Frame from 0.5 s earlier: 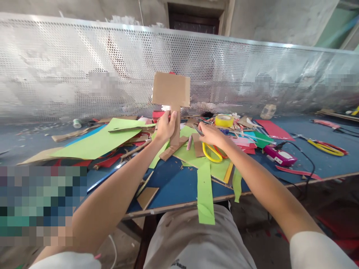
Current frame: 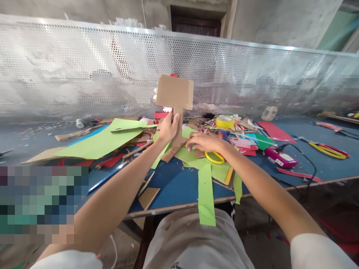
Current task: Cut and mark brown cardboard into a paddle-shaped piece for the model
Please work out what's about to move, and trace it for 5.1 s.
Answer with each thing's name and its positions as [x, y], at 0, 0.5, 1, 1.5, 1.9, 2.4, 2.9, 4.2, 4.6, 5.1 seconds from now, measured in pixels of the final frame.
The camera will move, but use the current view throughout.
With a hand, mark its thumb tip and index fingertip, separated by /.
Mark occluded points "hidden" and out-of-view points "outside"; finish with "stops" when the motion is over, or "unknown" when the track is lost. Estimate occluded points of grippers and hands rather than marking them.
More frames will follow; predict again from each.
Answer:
brown cardboard paddle: [175, 100] [175, 100] [185, 103] [183, 103] [182, 104] [176, 103] [158, 94] [165, 94] [161, 95] [158, 93]
pink pen: [189, 146] [192, 132] [200, 117] [204, 114] [199, 118] [192, 127] [190, 145] [189, 124] [187, 135] [191, 133]
left hand: [177, 114]/[175, 121] [177, 113]/[173, 121] [186, 117]/[181, 125] [184, 115]/[182, 123] [184, 114]/[182, 123] [180, 113]/[178, 122] [167, 103]/[165, 116] [173, 107]/[172, 117] [169, 106]/[167, 117] [167, 103]/[164, 117]
right hand: [193, 147]/[189, 150] [188, 134]/[187, 135] [206, 110]/[212, 114] [202, 113]/[200, 111] [196, 120]/[191, 113] [189, 130]/[183, 126] [183, 146]/[183, 148] [189, 128]/[180, 115] [187, 138]/[178, 132] [189, 135]/[181, 130]

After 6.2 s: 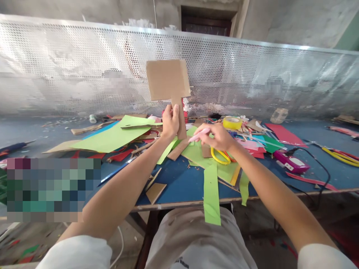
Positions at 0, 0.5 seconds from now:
brown cardboard paddle: [170, 90] [207, 90]
pink pen: [199, 135] [218, 115]
left hand: [179, 104]/[175, 115] [200, 121]/[199, 116]
right hand: [198, 135]/[194, 138] [213, 115]/[211, 112]

